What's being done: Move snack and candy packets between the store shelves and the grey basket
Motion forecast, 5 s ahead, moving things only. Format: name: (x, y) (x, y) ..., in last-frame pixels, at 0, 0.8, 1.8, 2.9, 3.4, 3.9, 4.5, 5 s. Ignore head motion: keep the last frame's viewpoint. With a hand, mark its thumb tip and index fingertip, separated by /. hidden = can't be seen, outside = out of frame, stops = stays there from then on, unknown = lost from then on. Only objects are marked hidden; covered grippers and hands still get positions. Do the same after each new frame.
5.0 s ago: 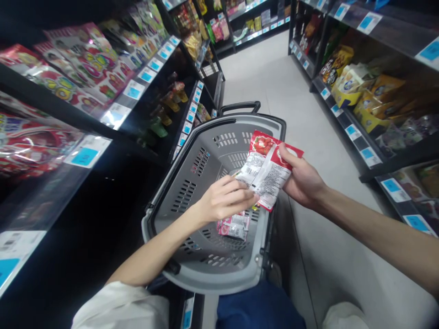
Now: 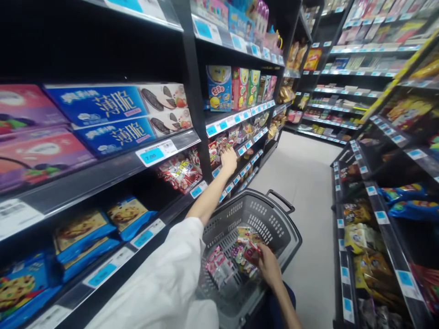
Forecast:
red and white candy packet: (252, 249) (277, 234) (229, 147) (226, 145) (223, 147) hidden hidden hidden
left hand: (232, 159)/(229, 151) (230, 163)/(228, 154) (231, 161)/(231, 157) (231, 158)/(232, 160) (227, 158)/(229, 159) (224, 157)/(227, 154) (256, 207)/(256, 206) (242, 248)/(244, 243)
right hand: (261, 258)/(253, 247) (278, 236)/(278, 231) (231, 149)/(225, 148) (230, 151)/(227, 145) (230, 154)/(228, 148) unknown

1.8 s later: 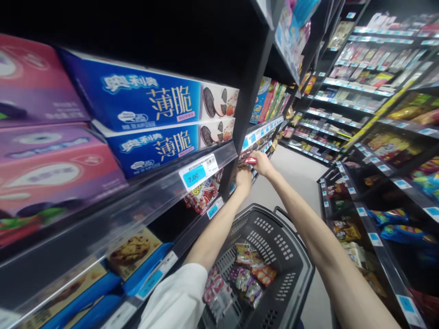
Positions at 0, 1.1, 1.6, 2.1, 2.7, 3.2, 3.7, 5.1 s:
orange and yellow QQ candy packet: (245, 253) (245, 253) (245, 253) (245, 253) (245, 253) (245, 253) (270, 258) (310, 285)
left hand: (247, 175)/(245, 170) (247, 172)/(246, 174) (246, 173)/(245, 173) (244, 172)/(245, 168) (269, 227)/(267, 225) (244, 270)/(246, 264) (276, 264)/(273, 260) (310, 305)/(297, 293)

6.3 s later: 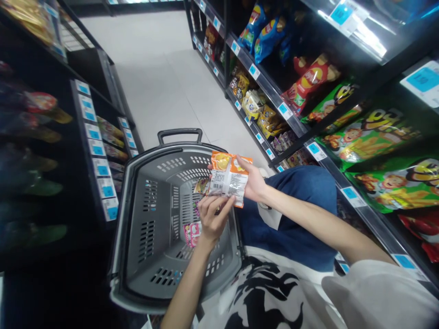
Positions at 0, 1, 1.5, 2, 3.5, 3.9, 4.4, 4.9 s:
orange and yellow QQ candy packet: (228, 179) (306, 149) hidden hidden hidden hidden hidden hidden
left hand: (225, 205)/(234, 199) (248, 218)/(254, 214) (244, 223)/(255, 219) (246, 221)/(255, 217) (251, 220)/(258, 216) (210, 194)/(213, 191) (213, 202)/(211, 194) (202, 188)/(203, 188)
right hand: (233, 154)/(215, 163) (315, 154)/(310, 159) unknown

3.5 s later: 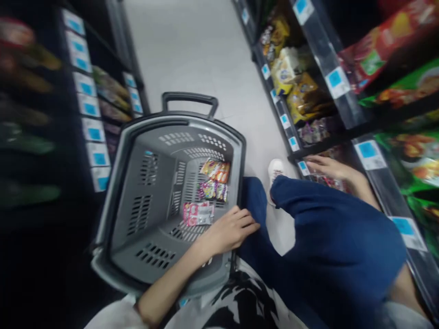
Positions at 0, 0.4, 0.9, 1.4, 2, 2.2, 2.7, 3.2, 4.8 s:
orange and yellow QQ candy packet: (209, 168) (209, 168) (209, 168) (207, 169) (217, 211) (229, 258) (221, 221) (217, 230) hidden
left hand: (249, 231)/(260, 228) (209, 183)/(213, 180) (214, 189)/(214, 179) (202, 173)/(203, 173) (195, 203)/(191, 199) (218, 226)/(218, 215) (193, 221)/(236, 212) (196, 238)/(233, 224) (232, 254)/(252, 241)

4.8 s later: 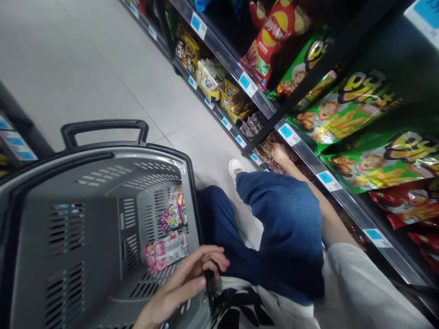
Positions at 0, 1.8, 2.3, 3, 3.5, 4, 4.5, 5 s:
orange and yellow QQ candy packet: (178, 196) (178, 196) (178, 196) (174, 208) (136, 217) (149, 220) (162, 207) (166, 192)
left hand: (201, 279)/(221, 251) (185, 219)/(184, 210) (198, 217)/(205, 212) (166, 212)/(167, 211) (124, 223)/(109, 233) (162, 235)/(149, 214) (179, 236)/(163, 206) (167, 224)/(159, 212)
right hand: (272, 149)/(271, 148) (189, 257)/(191, 250) (189, 258)/(194, 257) (193, 264)/(192, 256) (161, 227)/(134, 220) (140, 206)/(149, 204) (146, 186)/(155, 182) (155, 169)/(160, 161)

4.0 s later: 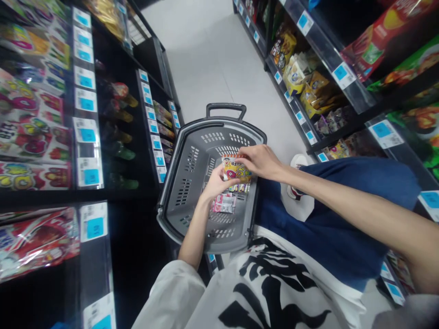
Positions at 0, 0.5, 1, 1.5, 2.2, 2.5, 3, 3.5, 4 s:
orange and yellow QQ candy packet: (237, 169) (244, 166) (249, 156) (250, 158) (235, 159) (237, 156) (244, 157) (238, 151) (242, 152)
left hand: (242, 181)/(235, 167) (250, 187)/(243, 166) (247, 175)/(240, 169) (249, 176)/(241, 169) (235, 174)/(227, 178) (237, 178)/(230, 179) (239, 168)/(228, 158) (241, 172)/(237, 170) (243, 174)/(240, 172)
right hand: (237, 158)/(239, 160) (243, 148)/(245, 148) (251, 138)/(253, 135) (254, 141)/(257, 136) (239, 148)/(241, 147) (241, 144)/(246, 144) (245, 145)/(248, 148) (240, 146)/(239, 141) (243, 157)/(246, 149)

